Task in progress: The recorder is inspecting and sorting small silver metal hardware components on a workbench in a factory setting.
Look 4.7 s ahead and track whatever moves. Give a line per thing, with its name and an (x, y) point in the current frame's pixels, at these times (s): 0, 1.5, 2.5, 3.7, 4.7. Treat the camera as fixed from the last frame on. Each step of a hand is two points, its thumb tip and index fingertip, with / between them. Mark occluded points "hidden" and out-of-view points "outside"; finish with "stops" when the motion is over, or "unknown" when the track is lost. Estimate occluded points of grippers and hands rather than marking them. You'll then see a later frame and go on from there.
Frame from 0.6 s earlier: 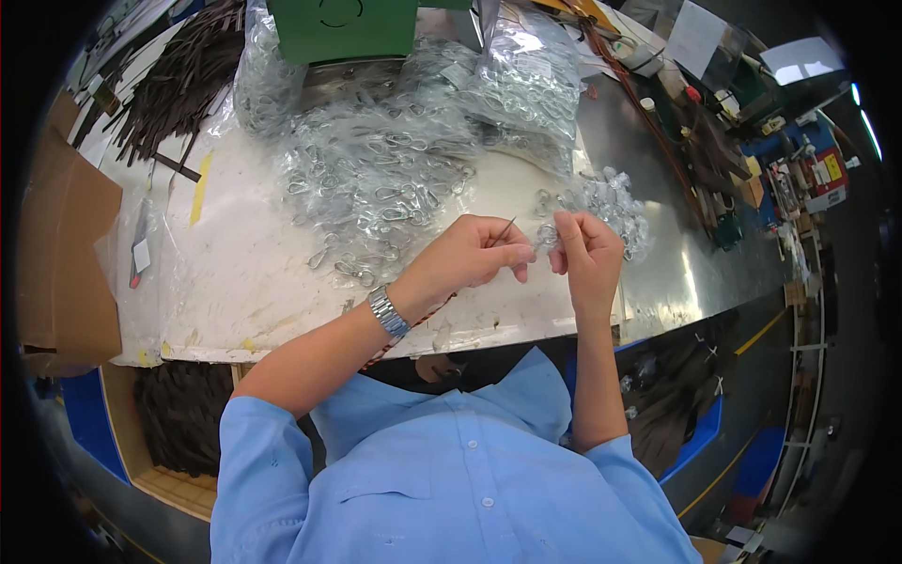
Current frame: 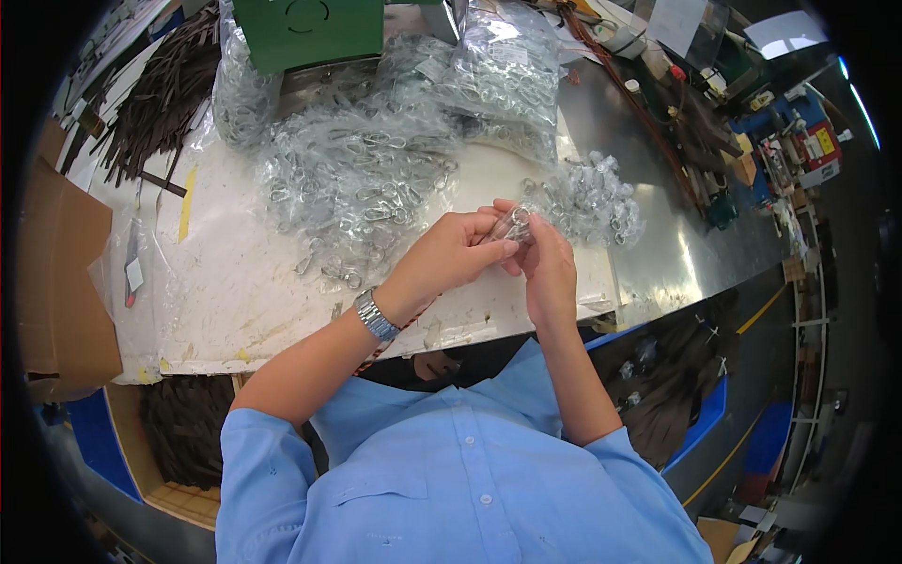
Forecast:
small pointed scissors with red cord: (492, 233) (470, 217) (462, 218) (479, 208) (461, 203)
silver snap hook in plastic sleeve: (516, 224) (505, 224) (485, 249) hidden hidden
silver snap hook in plastic sleeve: hidden hidden hidden (532, 218) (492, 230)
left hand: (513, 247)/(507, 260) (491, 224)/(498, 233) (492, 229)/(483, 235) (474, 212)/(482, 218) (480, 223)/(474, 222)
right hand: (534, 213)/(496, 210) (547, 213)/(507, 197) (494, 255)/(477, 264) (525, 237)/(515, 234) (498, 235)/(492, 237)

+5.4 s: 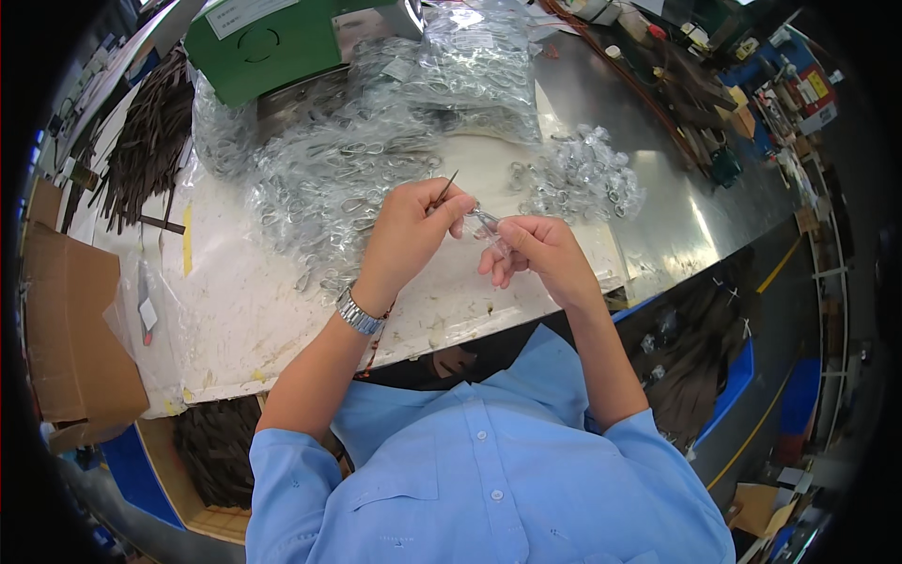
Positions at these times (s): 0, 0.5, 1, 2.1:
small pointed scissors with red cord: (441, 193) (465, 218) stops
silver snap hook in plastic sleeve: (486, 224) (516, 224) (502, 221) (494, 251)
left hand: (471, 199)/(466, 215) (496, 229)/(496, 238) (496, 230)/(501, 233) (495, 240)/(501, 245)
right hand: (500, 228)/(482, 239) (538, 198)/(524, 198) (532, 199)/(494, 194) (503, 245)/(481, 267)

